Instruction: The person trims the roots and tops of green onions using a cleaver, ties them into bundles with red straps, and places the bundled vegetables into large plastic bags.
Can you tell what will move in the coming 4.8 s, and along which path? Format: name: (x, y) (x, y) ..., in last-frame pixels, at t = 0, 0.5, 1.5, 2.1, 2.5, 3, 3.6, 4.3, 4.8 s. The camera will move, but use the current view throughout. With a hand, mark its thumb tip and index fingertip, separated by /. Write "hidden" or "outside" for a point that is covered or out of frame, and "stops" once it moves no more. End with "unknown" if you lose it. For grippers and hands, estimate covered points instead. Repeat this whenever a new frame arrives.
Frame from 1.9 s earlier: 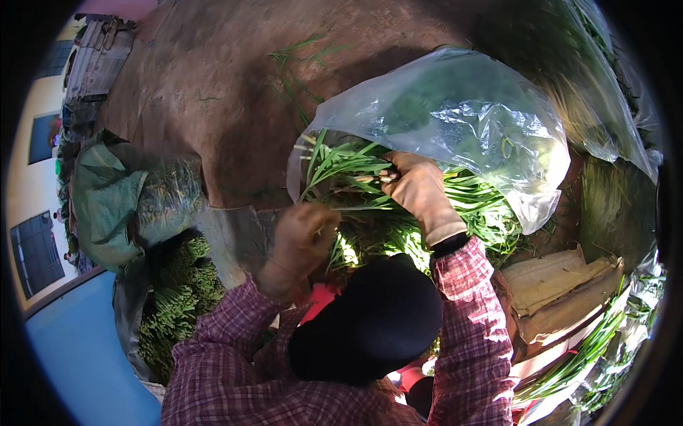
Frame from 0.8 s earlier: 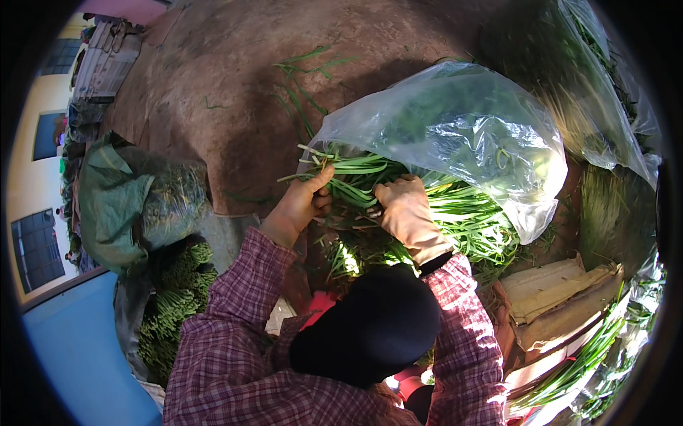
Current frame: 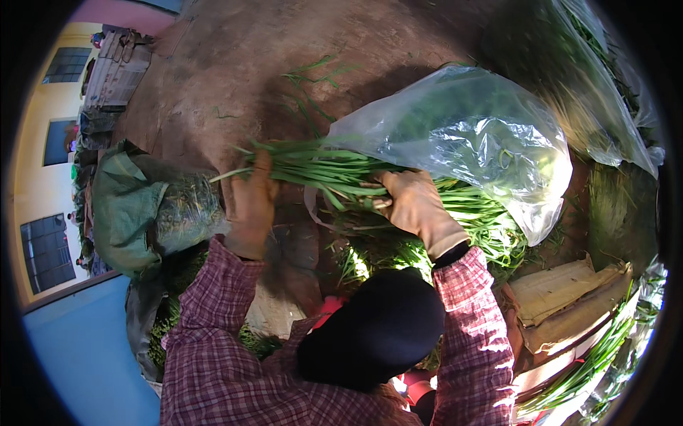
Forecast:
large bunch of green onions: (416, 197) (440, 205) (413, 201) (421, 199) (414, 201) (464, 191) (452, 201) hidden (541, 408)
small handful of green onions: (315, 167) (217, 186) (348, 212) (314, 256) (370, 222) (378, 187) (365, 176) hidden hidden
left hand: (258, 149)/(270, 158) (187, 176)/(190, 169) (350, 192)/(351, 184) (300, 217)/(308, 215) (371, 185)/(374, 185) (358, 183)/(352, 175) (419, 231)/(418, 176) (424, 198)/(425, 158) (523, 393)/(519, 425)
right hand: (383, 201)/(381, 185) (412, 187)/(418, 192) (380, 194)/(377, 181) (394, 186)/(397, 172) (382, 198)/(390, 175) (434, 172)/(438, 154) (427, 191)/(434, 173) unknown

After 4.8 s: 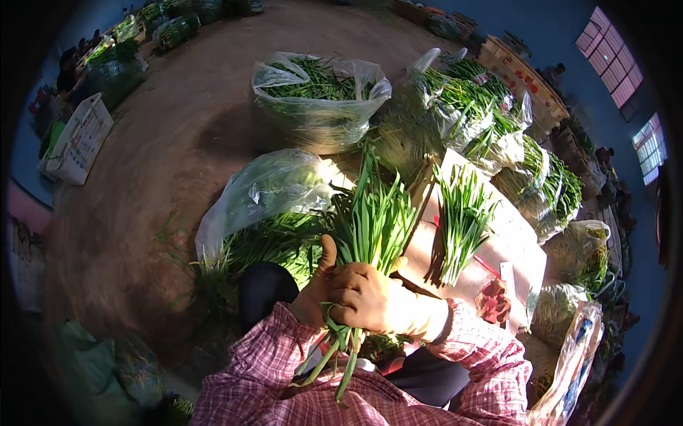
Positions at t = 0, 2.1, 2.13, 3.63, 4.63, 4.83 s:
large bunch of green onions: (368, 240) (326, 229) (328, 233) (319, 237) (292, 221) (305, 231)
left hand: (333, 245)/(369, 258) (320, 196)/(319, 169) (315, 197)/(316, 172) (308, 200)/(305, 187) (272, 180)/(269, 171) (279, 183)/(276, 174)
right hand: (346, 317)/(333, 306) (399, 295)/(403, 270) (393, 294)/(397, 272) (371, 280)/(365, 280) (380, 291)/(384, 291) (378, 274)/(375, 273)

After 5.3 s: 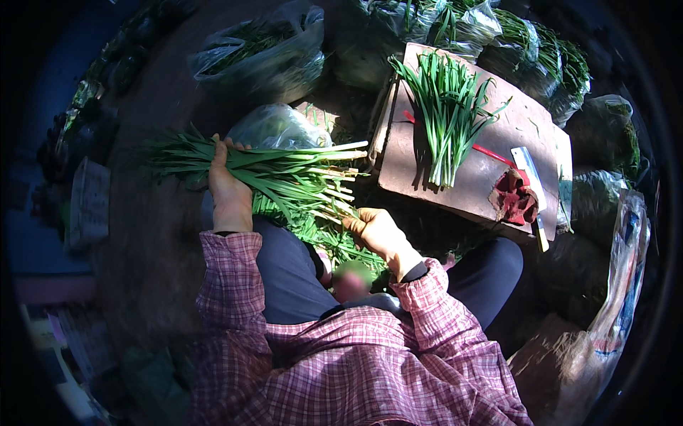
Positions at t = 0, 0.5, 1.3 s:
large bunch of green onions: (258, 173) (257, 178) (273, 167)
left hand: (217, 143)/(216, 137) (218, 146)/(218, 142) (244, 141)/(241, 135)
right hand: (342, 224)/(344, 231) (361, 182)/(362, 187) (348, 175)/(349, 173)

